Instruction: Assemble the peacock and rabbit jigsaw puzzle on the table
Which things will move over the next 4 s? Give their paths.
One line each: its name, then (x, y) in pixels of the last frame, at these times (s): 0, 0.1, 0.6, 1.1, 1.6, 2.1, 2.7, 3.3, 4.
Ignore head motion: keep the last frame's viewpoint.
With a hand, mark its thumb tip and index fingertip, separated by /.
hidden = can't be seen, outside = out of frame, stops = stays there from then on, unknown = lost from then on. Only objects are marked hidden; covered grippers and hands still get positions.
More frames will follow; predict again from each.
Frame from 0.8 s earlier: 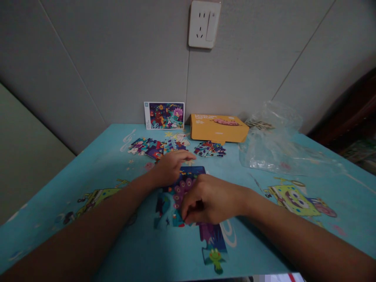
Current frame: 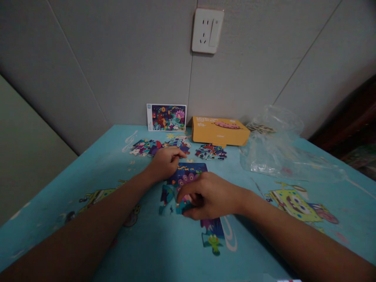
light blue spotted puzzle piece: hidden hidden hidden (201, 150) (201, 151) (200, 145) (192, 154) (183, 140) hidden
reddish-brown puzzle piece: hidden hidden hidden hidden hidden hidden hidden (204, 152) (196, 151)
left hand: (177, 157)/(186, 158) (177, 157)/(186, 158) (176, 155)/(184, 158) (186, 167)/(189, 164) (186, 168)/(190, 167) (190, 169)/(194, 146) (186, 155)/(191, 145) (182, 146)/(175, 139) (189, 153)/(190, 142)
right hand: (187, 216)/(180, 207) (187, 216)/(181, 205) (198, 160)/(200, 165) (205, 154)/(203, 147) (205, 154)/(206, 147) (208, 146)/(209, 150) (197, 152)/(203, 162) (217, 137)/(218, 142) (194, 157)/(197, 149)

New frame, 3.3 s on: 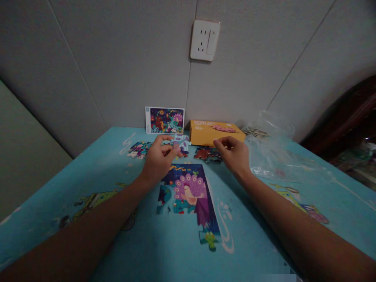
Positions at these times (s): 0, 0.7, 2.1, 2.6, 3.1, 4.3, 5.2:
reddish-brown puzzle piece: (203, 154) (195, 153) hidden hidden hidden hidden hidden
brown and dark blue puzzle piece: hidden hidden (198, 154) (195, 155) (189, 153) (172, 149) hidden
blue and teal puzzle piece: hidden hidden hidden hidden hidden (211, 154) (192, 153)
left hand: (181, 149)/(174, 141) (188, 156)/(189, 144) (181, 149)/(177, 141) (187, 154)/(182, 141) (189, 157)/(190, 151) (168, 145)/(159, 134) (188, 157)/(187, 139)
right hand: (215, 140)/(216, 145) (192, 160)/(195, 151) (207, 155)/(204, 155) (200, 159)/(199, 155) (196, 160)/(187, 156) (209, 156)/(209, 151) (194, 163)/(193, 143)

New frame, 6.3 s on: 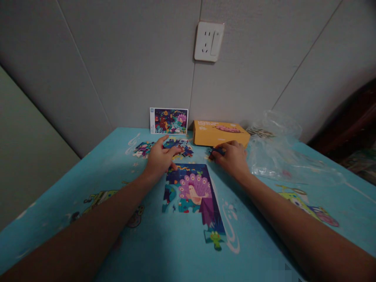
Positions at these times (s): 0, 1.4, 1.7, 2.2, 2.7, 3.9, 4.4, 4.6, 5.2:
teal puzzle piece with white patch: (213, 154) (202, 161) (195, 157) (193, 155) hidden hidden hidden hidden hidden
dark purple puzzle piece: hidden hidden (221, 150) (218, 147) (194, 146) hidden hidden hidden hidden
purple puzzle piece with red flower: hidden hidden hidden hidden (204, 162) (187, 146) stops
teal and white rabbit puzzle piece: hidden hidden hidden hidden hidden (216, 158) (216, 159) (216, 158) (201, 148)
left hand: (178, 146)/(168, 135) (198, 163)/(195, 164) (194, 159)/(191, 162) (189, 156)/(186, 160) (191, 151)/(187, 156) (187, 152)/(179, 159) (187, 152)/(179, 159) (187, 152)/(179, 159) (191, 153)/(183, 159)
right hand: (216, 150)/(217, 149) (205, 152)/(200, 156) (218, 152)/(223, 149) (218, 146)/(220, 148) (203, 152)/(208, 157) (216, 160)/(217, 151) (214, 162)/(218, 157) (217, 161)/(220, 159) (205, 153)/(209, 154)

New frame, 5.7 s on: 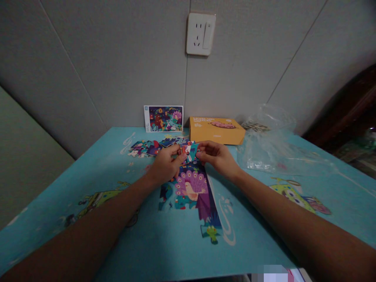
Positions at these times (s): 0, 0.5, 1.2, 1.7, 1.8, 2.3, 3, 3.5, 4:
purple puzzle piece with red flower: (184, 150) (187, 156) (186, 157) (183, 152) (180, 149) (186, 157) (184, 157) (185, 156) (187, 158)
left hand: (187, 155)/(181, 160) (187, 156)/(185, 153) (187, 158)/(186, 158) (184, 154)/(182, 156) (182, 151)/(180, 153) (188, 159)/(188, 159) (181, 158)/(186, 152) (180, 159)/(186, 153) (183, 158)/(187, 160)
right hand: (195, 156)/(197, 150) (194, 161)/(193, 155) (197, 157)/(197, 163) (198, 152)/(200, 156) (197, 153)/(199, 157) (193, 166)/(198, 159) (194, 164)/(199, 165) stops

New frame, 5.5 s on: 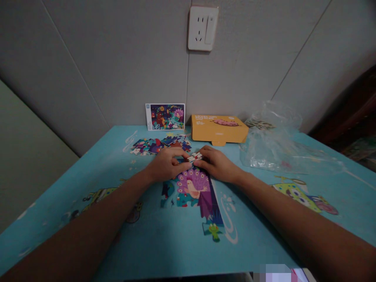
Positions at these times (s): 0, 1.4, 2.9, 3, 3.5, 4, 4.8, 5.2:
purple puzzle piece with red flower: (189, 158) (190, 157) (190, 166) (190, 166) (188, 164) (192, 158) stops
teal and white rabbit puzzle piece: (196, 157) (193, 155) (193, 167) (194, 167) (196, 164) (194, 181) stops
left hand: (191, 165)/(190, 164) (190, 156)/(189, 156) (190, 159)/(187, 160) (190, 160)/(187, 161) (191, 154)/(191, 153) (193, 157)/(190, 158) (190, 155)/(187, 155) (191, 156)/(187, 158)
right hand: (194, 162)/(196, 164) (194, 158)/(190, 158) (193, 159)/(192, 160) (193, 160)/(192, 161) (197, 154)/(195, 157) (198, 152)/(195, 153) (196, 158)/(194, 156) (197, 159)/(196, 157)

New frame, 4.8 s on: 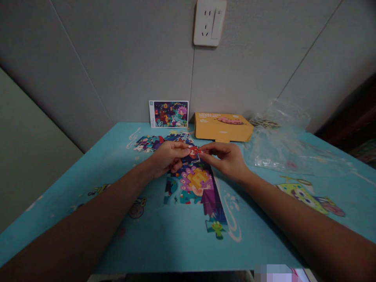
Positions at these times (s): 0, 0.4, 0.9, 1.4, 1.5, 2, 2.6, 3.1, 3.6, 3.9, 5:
purple puzzle piece with red flower: (193, 154) (194, 155) (193, 154) (195, 154) (195, 154) (183, 138) (185, 140) (192, 148) (196, 151) (195, 148) (190, 148)
teal and white rabbit puzzle piece: (197, 178) (197, 178) (197, 178) (197, 178) (197, 178) (198, 179) (208, 158) (205, 152) (202, 156) (203, 150) (196, 152)
left hand: (194, 152)/(191, 152) (195, 154)/(191, 155) (192, 149)/(190, 154) (194, 153)/(192, 157) (194, 154)/(192, 157) (182, 139)/(177, 141) (186, 140)/(180, 142) (196, 149)/(192, 150) (198, 154)/(197, 155) (195, 152)/(194, 151) (191, 151)/(193, 151)
right hand: (200, 156)/(198, 153) (201, 157)/(200, 155) (199, 157)/(198, 155) (201, 157)/(202, 155) (201, 157)/(202, 156) (199, 187)/(193, 164) (204, 159)/(203, 160) (214, 152)/(195, 145) (211, 160)/(193, 137) (212, 156)/(199, 131) (204, 148)/(200, 145)

